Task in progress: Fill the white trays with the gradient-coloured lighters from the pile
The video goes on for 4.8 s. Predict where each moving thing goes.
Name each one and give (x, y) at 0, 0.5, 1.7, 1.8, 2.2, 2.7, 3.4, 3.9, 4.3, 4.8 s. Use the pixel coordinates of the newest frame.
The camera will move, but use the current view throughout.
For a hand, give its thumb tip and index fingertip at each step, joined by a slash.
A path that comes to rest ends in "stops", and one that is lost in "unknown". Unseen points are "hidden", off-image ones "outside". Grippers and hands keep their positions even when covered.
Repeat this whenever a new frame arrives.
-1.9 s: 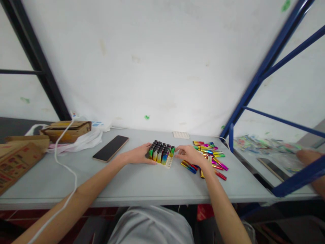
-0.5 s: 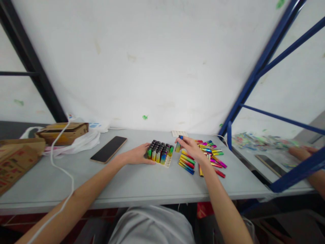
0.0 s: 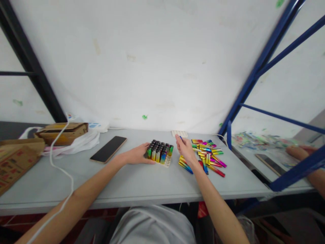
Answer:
blue-gold gradient lighter: (179, 142) (180, 139) (171, 150) stops
red-gold gradient lighter: (197, 141) (197, 141) (197, 141) (197, 141) (197, 141) (195, 140) (184, 140) (181, 144) (182, 144) (179, 148)

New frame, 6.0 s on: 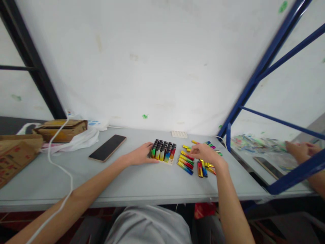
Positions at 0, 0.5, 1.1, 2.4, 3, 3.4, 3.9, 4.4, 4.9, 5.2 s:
green-gold gradient lighter: (186, 159) (184, 154) (183, 138) (179, 139) (175, 149) (173, 155) stops
right hand: (190, 156)/(191, 157) (187, 154)/(188, 155) (187, 132)/(185, 135) (174, 139)/(173, 146) (171, 152)/(173, 152) (172, 155)/(177, 153) (174, 153)/(178, 152) (175, 155)/(182, 157) (209, 159)/(210, 158) (203, 157)/(210, 161)

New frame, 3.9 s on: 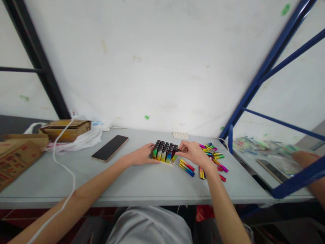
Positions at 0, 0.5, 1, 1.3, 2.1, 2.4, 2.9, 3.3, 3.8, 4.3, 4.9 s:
silver-gold gradient lighter: hidden hidden (209, 162) (206, 158) (188, 138) (184, 140) (182, 141) (180, 140) (175, 156) (174, 158) (173, 159)
right hand: (175, 154)/(179, 153) (177, 156)/(183, 158) (210, 160)/(211, 160) (204, 159)/(211, 162) (183, 135)/(187, 144) (180, 138)/(184, 148) (179, 140)/(183, 149) (178, 140)/(179, 147) (174, 155)/(175, 153) (173, 160)/(177, 157) (179, 154)/(184, 156)

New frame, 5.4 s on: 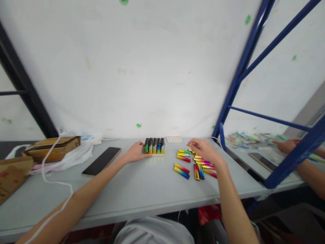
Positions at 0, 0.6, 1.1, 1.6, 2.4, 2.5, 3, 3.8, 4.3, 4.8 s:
white tray filled with lighters: (154, 147) (153, 137) stops
white slotted tray: (175, 139) (175, 139) (175, 139) (168, 147) (159, 159) (160, 159) (167, 162) (165, 160) stops
magenta-gold gradient lighter: hidden hidden hidden (193, 146) (189, 140) (185, 140) (172, 144) (173, 147) (162, 151) (158, 152)
left hand: (152, 155)/(147, 151) (152, 141)/(145, 139) (167, 145)/(168, 142) (163, 154)/(163, 152) (153, 167)/(151, 155) (153, 167)/(152, 156) (162, 170)/(160, 158) (160, 169)/(157, 157) (162, 167)/(160, 153) (162, 169)/(161, 154)
right hand: (190, 146)/(187, 147) (191, 145)/(188, 146) (194, 144)/(191, 145) (199, 144)/(195, 143) (190, 140)/(191, 139) (187, 139)/(187, 141) (175, 138)/(174, 141) (169, 145)/(173, 153) (163, 147)/(167, 154) (161, 152)/(163, 155)

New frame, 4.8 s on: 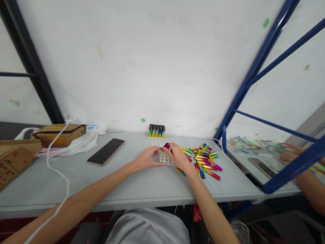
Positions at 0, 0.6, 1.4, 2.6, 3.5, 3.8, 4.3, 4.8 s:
red-gold gradient lighter: hidden (189, 168) (179, 142) (177, 144) (167, 150) (165, 150) (161, 148) (161, 148)
left hand: (164, 165)/(164, 150) (160, 160)/(156, 153) (161, 162)/(158, 153) (165, 166)/(161, 156) (165, 166)/(161, 158) (165, 165)/(159, 158) (162, 163)/(157, 156) (162, 163)/(157, 156)
right hand: (164, 148)/(165, 150) (187, 165)/(189, 165) (177, 143)/(179, 140) (171, 141)/(174, 149) (163, 151)/(165, 153) (162, 152)/(165, 150) (176, 149)/(176, 150) (188, 149)/(187, 150)

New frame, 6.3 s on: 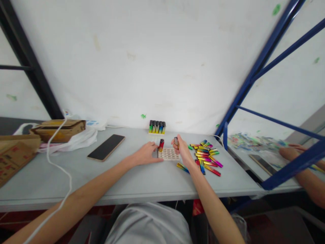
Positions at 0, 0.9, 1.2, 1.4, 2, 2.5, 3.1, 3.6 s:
silver-gold gradient lighter: (176, 141) (166, 147) (162, 149) stops
green-gold gradient lighter: (190, 147) (190, 147) (190, 147) (190, 147) (187, 141) (182, 141) (177, 144) (171, 144)
right hand: (176, 134)/(173, 144) (162, 147)/(163, 151) (160, 148)/(162, 147) (163, 148)/(165, 149) (186, 142)/(183, 140) (183, 132)/(180, 139) (176, 137)/(178, 149) (167, 140)/(167, 145)

